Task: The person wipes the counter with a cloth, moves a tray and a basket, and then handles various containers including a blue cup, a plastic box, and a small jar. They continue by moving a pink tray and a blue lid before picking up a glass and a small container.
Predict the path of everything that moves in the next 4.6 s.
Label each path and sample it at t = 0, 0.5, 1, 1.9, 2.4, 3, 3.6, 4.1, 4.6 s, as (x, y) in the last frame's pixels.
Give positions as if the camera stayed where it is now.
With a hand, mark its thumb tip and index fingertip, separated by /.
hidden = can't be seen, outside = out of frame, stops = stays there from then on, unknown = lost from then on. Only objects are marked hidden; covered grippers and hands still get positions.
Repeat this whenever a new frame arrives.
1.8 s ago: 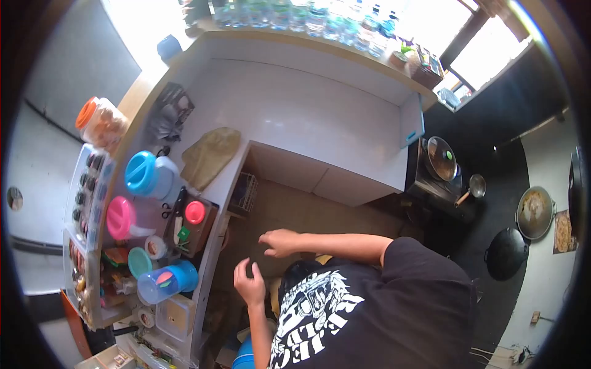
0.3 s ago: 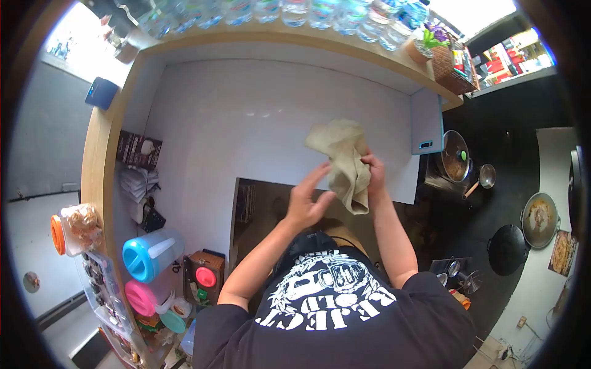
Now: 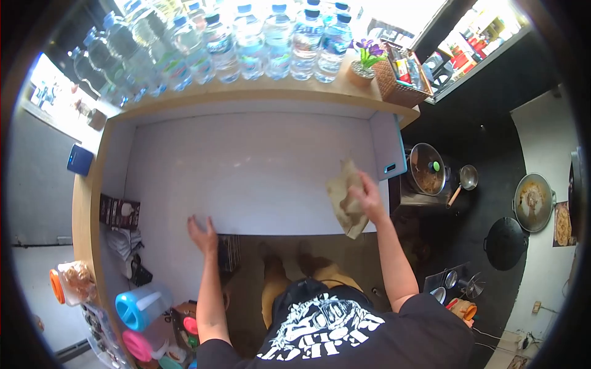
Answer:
olive cleaning cloth: (348, 198) (322, 178) (258, 199) (316, 199) (192, 164) (140, 154) (300, 134) (202, 180) (307, 193)
left hand: (210, 219)/(196, 215) (212, 215)/(189, 211) (243, 197)/(227, 186) (327, 193)/(328, 176) (188, 185)/(175, 177) (179, 199)/(165, 189) (181, 197)/(168, 187) stops
right hand: (350, 192)/(351, 173) (302, 183)/(303, 169) (250, 216)/(245, 206) (309, 208)/(321, 184) (189, 176)/(184, 164) (144, 160)/(137, 157) (309, 143)/(301, 131) (210, 186)/(207, 178) (304, 206)/(301, 195)

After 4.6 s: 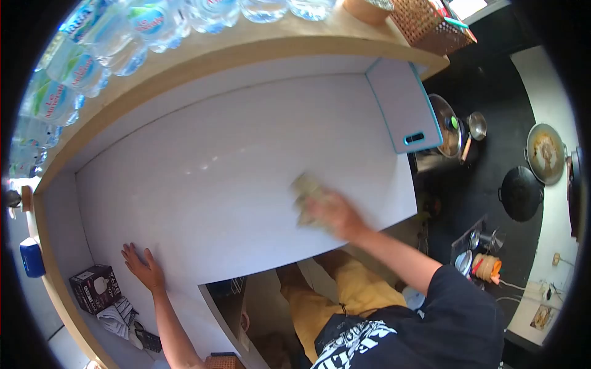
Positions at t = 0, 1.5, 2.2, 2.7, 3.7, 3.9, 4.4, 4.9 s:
olive cleaning cloth: (310, 200) (263, 169) (112, 180) (88, 221) (159, 137) (110, 175) (116, 255) (240, 241)
left hand: (145, 251)/(131, 244) (144, 249)/(127, 248) (136, 254)/(122, 251) (139, 254)/(115, 254) (141, 251)/(116, 250) (143, 250)/(115, 250) (164, 269)/(125, 253) (242, 241)/(213, 230)
right hand: (313, 221)/(304, 207) (323, 171)/(335, 140) (111, 184)/(98, 179) (92, 234)/(79, 224) (141, 149)/(160, 123) (102, 193)/(101, 167) (143, 266)/(123, 255) (258, 271)/(241, 242)

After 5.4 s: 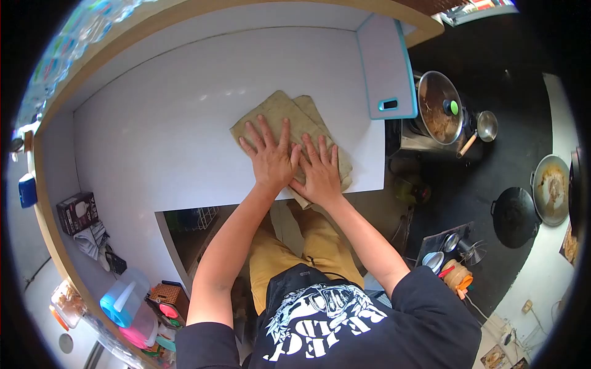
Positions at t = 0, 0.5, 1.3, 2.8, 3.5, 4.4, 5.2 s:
olive cleaning cloth: (291, 143) (334, 142) (202, 158) (214, 154) (190, 132) (85, 131) (142, 172)
left hand: (298, 146)/(286, 120) (341, 153)/(341, 124) (205, 167)/(188, 148) (160, 220)/(133, 215) (199, 142)/(184, 121) (83, 134)/(84, 131) (143, 188)/(136, 183)
right hand: (289, 178)/(296, 146) (325, 177)/(336, 155) (206, 193)/(195, 166) (248, 127)/(250, 113) (208, 142)/(195, 115) (89, 134)/(85, 130) (143, 189)/(137, 181)

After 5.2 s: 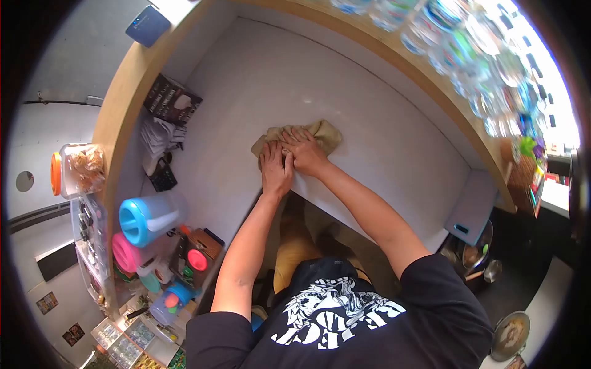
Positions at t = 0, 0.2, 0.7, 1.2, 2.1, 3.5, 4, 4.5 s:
olive cleaning cloth: (297, 142) (335, 179) (400, 238) (401, 156) (240, 28) (423, 164) (411, 130) (427, 193)
left hand: (291, 155)/(280, 143) (330, 196)/(317, 179) (393, 259)/(395, 237) (267, 140)/(247, 121) (252, 134)/(234, 116) unknown
right hand: (287, 155)/(282, 142) (325, 192)/(321, 177) (390, 256)/(396, 238) (395, 162)/(407, 154) (234, 32)/(233, 22) (448, 162)/(454, 160) (405, 128)/(408, 113) (419, 186)/(431, 176)

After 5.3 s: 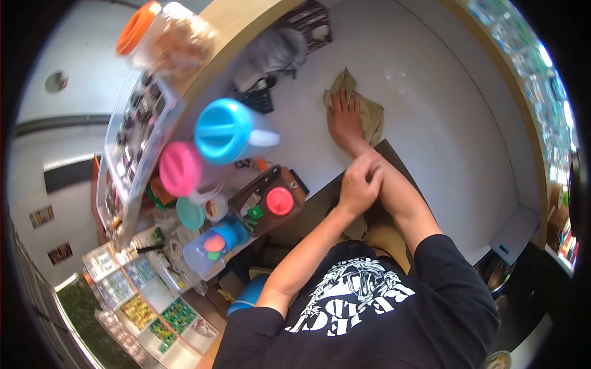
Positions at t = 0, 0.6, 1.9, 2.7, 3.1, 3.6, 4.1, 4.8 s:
olive cleaning cloth: (355, 111) (291, 102) (321, 126) (323, 119) stops
brown tray with knife and red-lidded jar: (269, 202) (269, 202) (269, 202) (269, 202) (264, 203) (266, 205) (331, 198) (466, 238)
left hand: (380, 169)/(377, 157) (305, 227)/(303, 216) (294, 234)/(294, 228) (248, 236)/(249, 234) (237, 226)/(246, 217) (237, 226)/(246, 217) (291, 208)/(302, 204) (466, 214)/(460, 215)
right hand: (332, 113)/(336, 95) (287, 132)/(284, 111) (324, 124)/(324, 118) (293, 186)/(295, 176) (278, 188)/(286, 179) (283, 191)/(289, 183) (370, 197)/(367, 186) (472, 263)/(467, 253)

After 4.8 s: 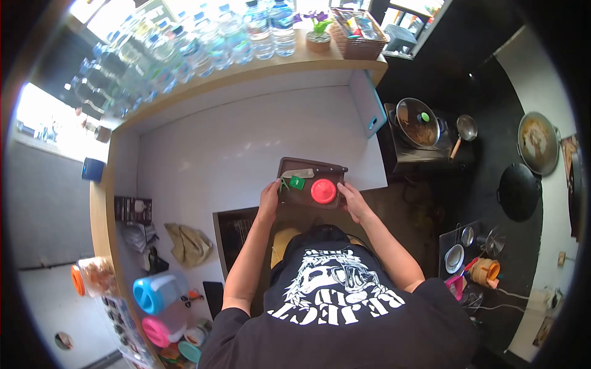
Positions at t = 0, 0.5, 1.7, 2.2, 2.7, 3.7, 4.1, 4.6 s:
brown tray with knife and red-lidded jar: (311, 183) (301, 161) (287, 103) stops
brown wicker basket of packets: (357, 34) (357, 34) (357, 34) (357, 34) (356, 32) (350, 131) (345, 140) (345, 133)
left hand: (279, 180)/(285, 182) (278, 132)/(281, 136) (271, 106)/(276, 109) (276, 107)/(270, 102) (344, 34)/(342, 35) (346, 151)/(342, 139) (337, 159)/(335, 147) (337, 148)/(334, 138)
right hand: (339, 184)/(334, 184) (319, 191)/(316, 186) (301, 119)/(302, 116) (335, 100)/(333, 103) (381, 33)/(377, 35) (380, 142)/(372, 132) (367, 153)/(361, 146) (369, 145)/(360, 149)

